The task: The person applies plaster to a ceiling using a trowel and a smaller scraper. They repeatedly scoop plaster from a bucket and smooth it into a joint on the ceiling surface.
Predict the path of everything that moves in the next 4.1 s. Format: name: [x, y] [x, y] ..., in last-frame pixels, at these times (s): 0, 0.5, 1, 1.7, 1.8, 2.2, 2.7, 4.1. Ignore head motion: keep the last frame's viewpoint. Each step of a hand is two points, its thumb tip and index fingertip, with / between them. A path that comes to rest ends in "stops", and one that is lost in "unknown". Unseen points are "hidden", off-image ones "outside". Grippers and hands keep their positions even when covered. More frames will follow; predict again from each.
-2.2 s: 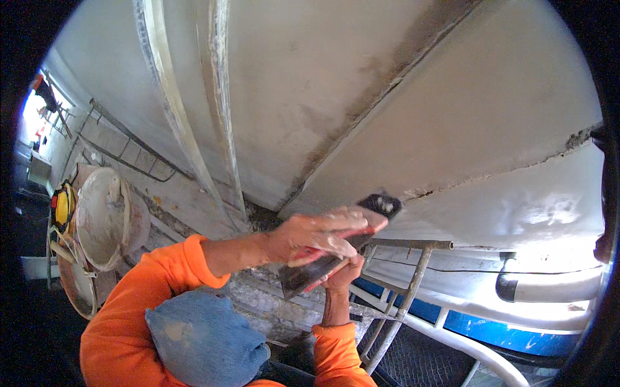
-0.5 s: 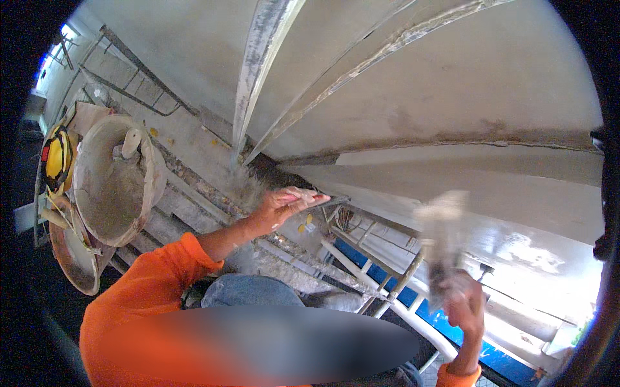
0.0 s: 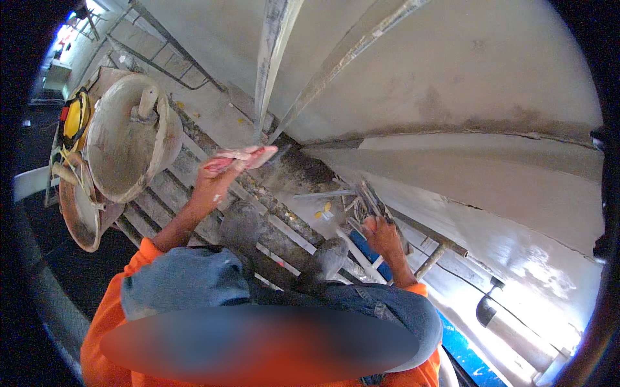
steel finishing trowel with red handle: [380, 215] [374, 192] [370, 188] [327, 211] [330, 209] [391, 183] [355, 193] [375, 175]
red-handled paintbrush with black bristles: [242, 158] [233, 177] [225, 179] [325, 146] [310, 133] [298, 248] [242, 168] [234, 185]
left hand: [241, 166]/[248, 159] [228, 182]/[234, 171] [217, 187]/[222, 177] [309, 187]/[334, 179] [305, 165]/[325, 153] [281, 268]/[302, 267] [234, 186]/[241, 178] [223, 204]/[231, 195]
right hand: [365, 228]/[375, 224] [364, 205]/[372, 194] [364, 200]/[371, 189] [361, 197]/[336, 208] [362, 201]/[340, 214] [423, 196]/[390, 203] [350, 218]/[358, 209] [368, 188]/[378, 178]

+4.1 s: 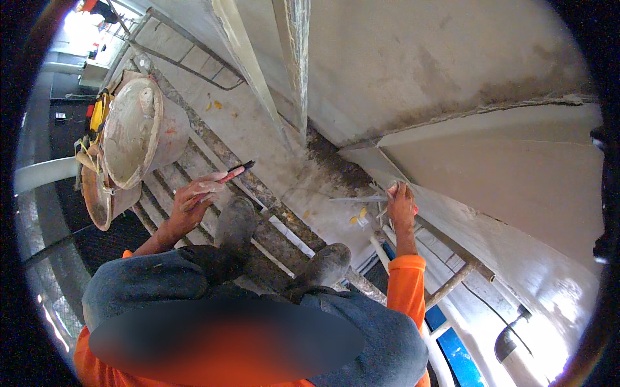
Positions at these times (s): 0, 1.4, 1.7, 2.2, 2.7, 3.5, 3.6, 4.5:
steel finishing trowel with red handle: [397, 179] [482, 184] [525, 231] [294, 172] [394, 197] [472, 186] [479, 186] [586, 203]
red-handled paintbrush with black bristles: [225, 179] [243, 171] [247, 171] [245, 199] [245, 114] [258, 143] stops
left hand: [214, 197]/[219, 189] [237, 191]/[239, 183] [238, 189]/[241, 181] [228, 234]/[233, 204] [227, 140]/[233, 133] [245, 162]/[247, 158] [246, 162]/[248, 159] [250, 157]/[252, 153]
right hand: [389, 193]/[400, 182] [447, 224]/[469, 208] [447, 269]/[471, 246] [340, 155]/[298, 172] [393, 280]/[388, 251] [443, 224]/[465, 210] [449, 225]/[471, 212] [517, 256]/[551, 240]

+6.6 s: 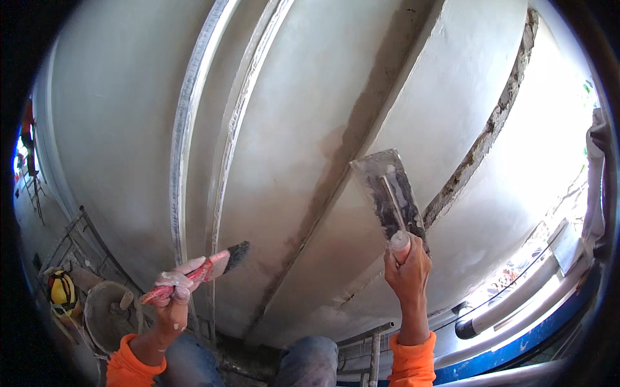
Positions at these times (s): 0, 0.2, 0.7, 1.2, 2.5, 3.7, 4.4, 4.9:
steel finishing trowel with red handle: [391, 203] [386, 202] [393, 185] [439, 123] [283, 290] [460, 81] [491, 28] [532, 30]
red-handled paintbrush with black bristles: [199, 273] [197, 272] [194, 272] [196, 271] [225, 219] [273, 292] [272, 286] [256, 281]
left hand: [185, 291]/[187, 285] [180, 290]/[181, 283] [178, 286]/[182, 281] [181, 283]/[183, 275] [192, 280]/[200, 255] [265, 316]/[274, 316] [263, 309]/[267, 306] [252, 298]/[256, 294]
right hand: [391, 248]/[404, 233] [385, 249]/[398, 232] [395, 233]/[407, 217] [440, 169]/[454, 162] [324, 271]/[291, 271] [479, 120]/[489, 120] [511, 44]/[509, 40] [537, 51]/[539, 54]

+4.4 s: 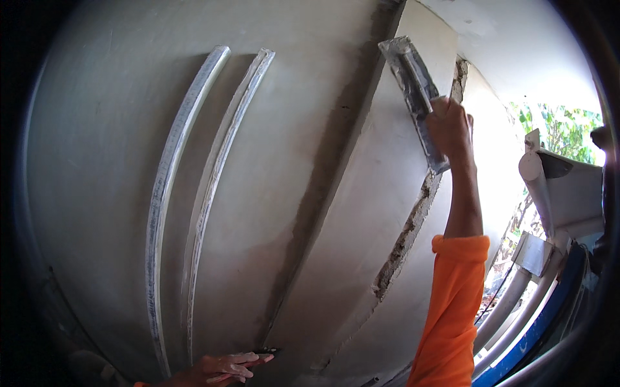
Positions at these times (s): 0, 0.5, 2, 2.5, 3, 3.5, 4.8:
steel finishing trowel with red handle: [418, 102] [457, 90] [415, 49] [416, 70] [400, 122] [340, 323] [413, 109]
red-handled paintbrush with black bristles: [250, 360] [235, 356] [259, 353] [264, 353] [266, 355] [231, 311] [274, 363]
left hand: [245, 380]/[249, 377] [233, 370]/[238, 367] [261, 378]/[267, 371] [260, 377]/[268, 375] [258, 383]/[268, 380] [234, 339]/[234, 333] [269, 383]/[283, 383]
right hand: [437, 113]/[435, 108] [462, 110]/[465, 111] [422, 28]/[423, 39] [416, 38]/[419, 49] [409, 106]/[408, 116] [357, 325]/[350, 322] [426, 120]/[432, 113]

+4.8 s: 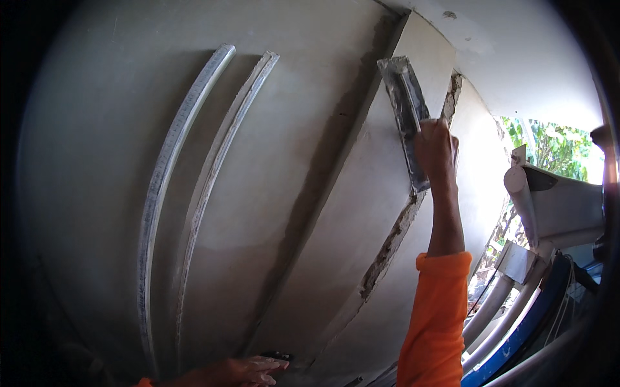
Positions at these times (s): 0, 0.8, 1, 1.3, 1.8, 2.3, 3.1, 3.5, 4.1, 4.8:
steel finishing trowel with red handle: [410, 121] [388, 231] [311, 325] [292, 323] [261, 339] [238, 341] [282, 276] [402, 133] [409, 99] [377, 180]
red-handled paintbrush with black bristles: [266, 363] [227, 315] [194, 320] hidden hidden hidden [250, 365] [235, 355] [228, 351] [227, 352]
left hand: [262, 383]/[276, 382] [225, 350]/[228, 343] [192, 350]/[200, 341] unknown
right hand: [422, 133]/[428, 126] [401, 243]/[400, 244] [316, 349]/[322, 343] [291, 345]/[298, 349] [267, 344]/[277, 353] [244, 349]/[254, 351] [291, 302]/[283, 296] [407, 141]/[416, 139] [415, 99]/[418, 95] [391, 206]/[403, 194]

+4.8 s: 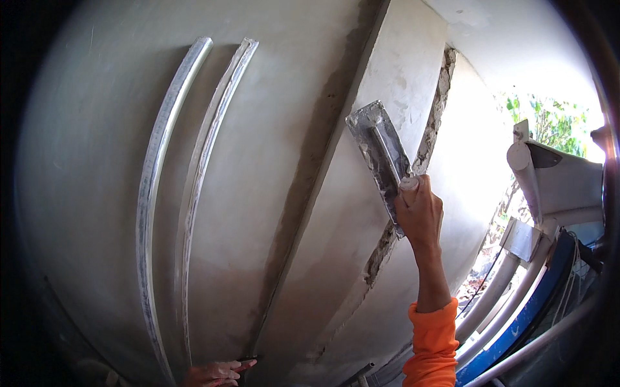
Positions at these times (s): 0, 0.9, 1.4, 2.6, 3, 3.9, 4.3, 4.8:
steel finishing trowel with red handle: [385, 166] [452, 66] [208, 319] [138, 377] [172, 386] outside [157, 370] [216, 354]
red-handled paintbrush with black bristles: [237, 365] [230, 361] outside outside outside outside outside outside
left hand: [235, 381]/[237, 377] [228, 376]/[232, 371] outside outside outside outside outside outside
right hand: [402, 194]/[414, 181] [458, 74]/[461, 66] [234, 335]/[238, 323] [159, 384]/[142, 373] [171, 374]/[173, 375] outside/[158, 381] [161, 382]/[152, 364] [242, 356]/[219, 349]

